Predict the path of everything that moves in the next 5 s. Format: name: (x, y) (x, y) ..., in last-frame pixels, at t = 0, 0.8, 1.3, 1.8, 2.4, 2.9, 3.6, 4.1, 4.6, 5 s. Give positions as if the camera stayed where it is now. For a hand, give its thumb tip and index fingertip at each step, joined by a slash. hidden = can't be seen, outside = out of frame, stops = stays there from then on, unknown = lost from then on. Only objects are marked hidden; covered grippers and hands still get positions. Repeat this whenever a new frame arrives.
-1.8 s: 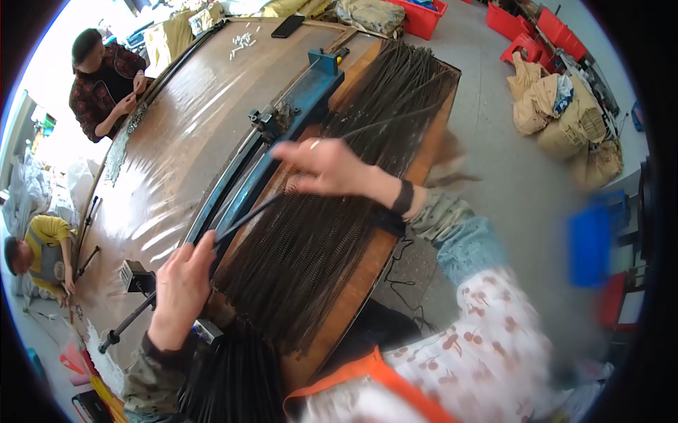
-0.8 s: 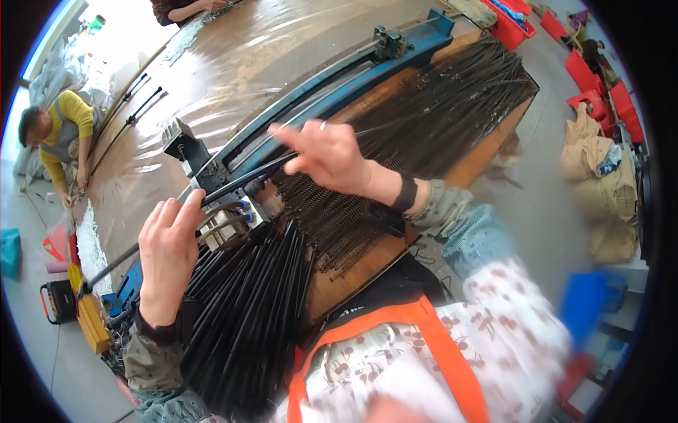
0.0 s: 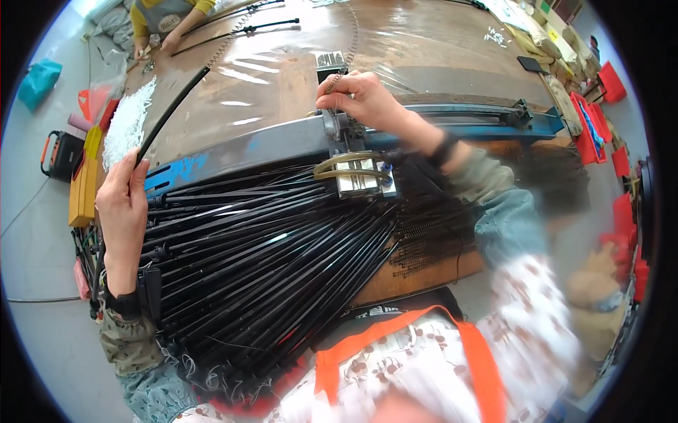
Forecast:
black umbrella shaft: (129, 169) (220, 134) (226, 142) (271, 129) (282, 118) (237, 112) stops
black umbrella shaft: hidden hidden hidden hidden hidden hidden (278, 229) (325, 219) (362, 156) (402, 110)
long coil spring: hidden hidden hidden hidden hidden hidden (469, 198) (502, 205) (518, 185) (542, 162)
left hand: (140, 165)/(136, 149) (295, 121)/(286, 119) (304, 126)/(295, 128) (301, 123)/(291, 124) (298, 119)/(293, 119) (298, 191)/(293, 189) (308, 225)/(316, 213) (341, 227)/(361, 205) (376, 168)/(396, 163) (421, 124)/(429, 114)
right hand: (319, 103)/(318, 97) (496, 111)/(494, 108) (499, 113)/(497, 108) (437, 156)/(439, 142) (419, 169)/(423, 154) (438, 178)/(439, 162) (404, 199)/(398, 192) (424, 212)/(419, 194) (462, 171)/(475, 142) (491, 151)/(502, 129)

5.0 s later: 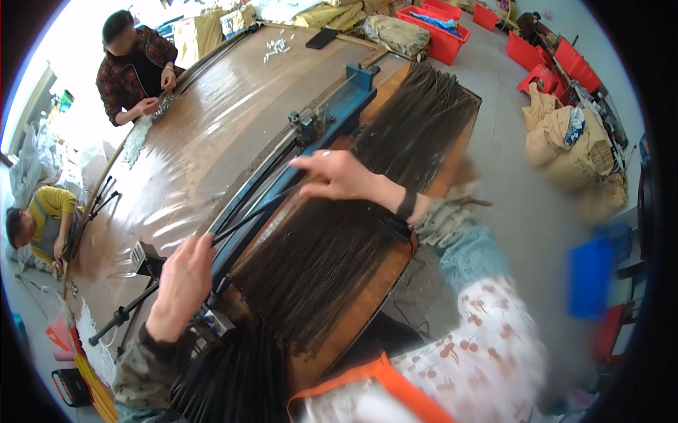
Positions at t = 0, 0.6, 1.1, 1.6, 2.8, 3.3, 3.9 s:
black umbrella shaft: (185, 264) (168, 288) (83, 325) (108, 382) (155, 323) (162, 310) (136, 315)
long coil spring: (366, 143) (324, 194) (189, 201) (113, 217) hidden hidden hidden
left hand: (210, 254)/(209, 241) (189, 285)/(190, 266) (85, 334)/(80, 325) (106, 388)/(100, 382) (167, 300)/(165, 305) (163, 304)/(162, 307) (141, 310)/(137, 307)
right hand: (304, 191)/(294, 164) (262, 240)/(252, 228) (265, 207)/(258, 198) (161, 290)/(160, 284) (300, 144)/(290, 140) (254, 263)/(236, 254) (280, 263)/(271, 245)

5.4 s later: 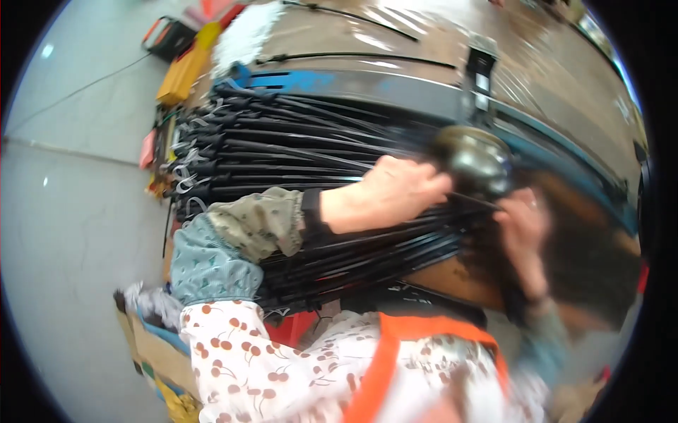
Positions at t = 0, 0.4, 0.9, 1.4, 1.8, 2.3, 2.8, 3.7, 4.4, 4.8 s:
black umbrella shaft: (360, 182) (387, 177) (520, 97) (549, 122) (536, 118) (529, 143) (538, 140) (528, 148) (515, 148) (510, 148)
long coil spring: (556, 227) (562, 229) (607, 210) (614, 227) (603, 243) (590, 240) (583, 259) (580, 264) (584, 257) (575, 256)
left hand: (435, 202)/(435, 187) (465, 186)/(472, 181) (531, 115)/(549, 115) (555, 148)/(572, 148) (540, 133)/(562, 136) (525, 166)/(556, 179) (548, 169)/(567, 170) (534, 173)/(555, 174) (522, 171)/(543, 168) (517, 170)/(539, 166)
right hand: (492, 213)/(502, 204) (512, 209)/(529, 180) (594, 187)/(597, 181) (609, 215)/(614, 212) (580, 194)/(593, 181) (618, 222)/(620, 229) (624, 251)/(628, 249) (634, 241)/(638, 235) (637, 235)/(640, 230) (632, 227)/(640, 223)

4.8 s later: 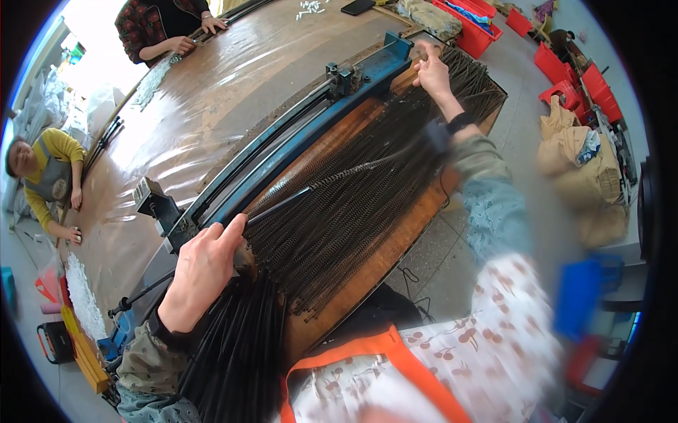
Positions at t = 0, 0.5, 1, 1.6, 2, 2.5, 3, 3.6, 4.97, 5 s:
black umbrella shaft: (210, 245) (165, 248) (110, 289) (107, 336) (112, 328) (152, 262) (153, 264) (168, 249) (124, 219) (124, 219)
long coil spring: (403, 151) (353, 151) (242, 165) (117, 157) (166, 180) hidden hidden hidden hidden hidden
left hand: (236, 242)/(242, 217) (178, 253)/(184, 224) (108, 295)/(99, 284) (98, 342)/(90, 331) (104, 327)/(96, 316) (167, 243)/(162, 246) (168, 242)/(163, 246) (166, 242)/(163, 244) (243, 315)/(239, 313) (248, 312)/(244, 307)
right hand: (412, 61)/(415, 48) (335, 163)/(331, 152) (282, 175)/(273, 153) (156, 235)/(155, 226) (195, 185)/(191, 184) (320, 92)/(320, 89) (324, 94)/(320, 88) (272, 214)/(257, 203) (268, 242)/(272, 239) (271, 237)/(276, 236)

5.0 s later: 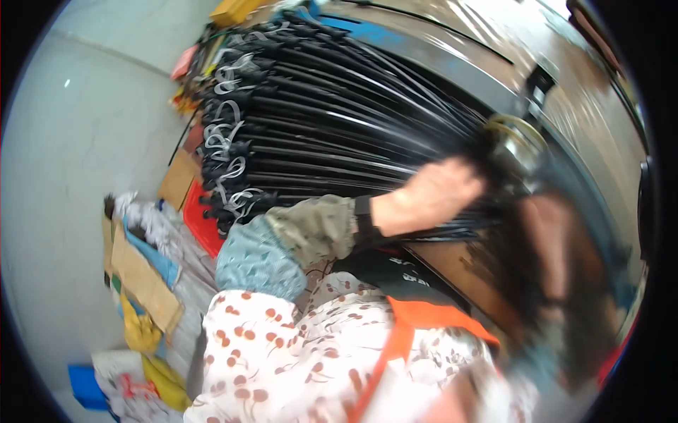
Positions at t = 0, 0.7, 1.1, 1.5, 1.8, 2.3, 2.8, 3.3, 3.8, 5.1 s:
black umbrella shaft: (387, 185) (629, 166) (609, 186) (621, 147) (589, 140) outside outside (425, 17) (421, 31) (508, 72)
long coil spring: hidden (603, 267) (607, 287) (594, 268) (588, 263) (578, 107) (547, 11) hidden hidden hidden
left hand: (460, 194)/(466, 189) (566, 119)/(583, 128) (569, 165)/(582, 165) (557, 106)/(576, 113) (516, 107)/(546, 116) outside outside (437, 44)/(444, 39) (492, 87)/(484, 83) (497, 84)/(490, 79)
right hand: (528, 207)/(524, 209) (599, 246)/(610, 243) (597, 243)/(611, 235) (587, 246)/(596, 233) (566, 202)/(577, 198) (584, 201)/(588, 192) (504, 87)/(506, 85) (611, 215)/(610, 209) (609, 226)/(612, 226) (553, 204)/(553, 202)

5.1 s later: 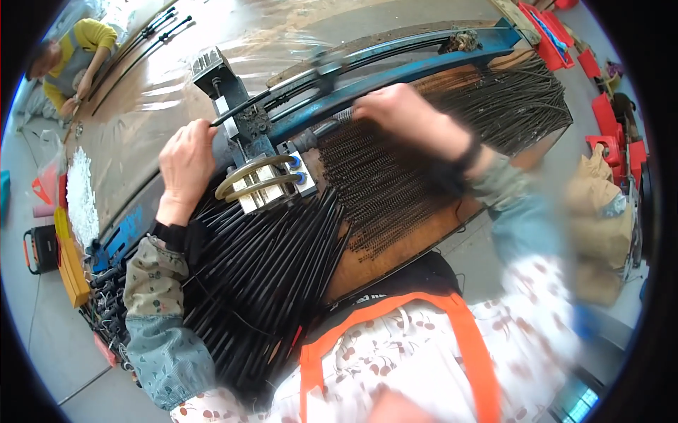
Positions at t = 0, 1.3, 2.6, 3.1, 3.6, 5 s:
black umbrella shaft: (182, 148) (152, 148) (152, 148) (152, 148) (152, 148) hidden
black umbrella shaft: hidden (235, 255) (182, 172) (304, 80) (232, 89) (98, 257)
long coil spring: hidden (442, 157) (424, 69) (504, 77) (476, 90) (261, 54)
left hand: (212, 129)/(204, 135) (262, 248)/(256, 242) (218, 163)/(241, 119) (314, 85)/(350, 61) (238, 96)/(282, 66) (115, 218)/(108, 208)
right hand: (366, 113)/(364, 110) (351, 198)/(346, 187) (393, 93)/(402, 53) (450, 63)/(454, 47) (394, 87)/(398, 58) (361, 46)/(359, 48)

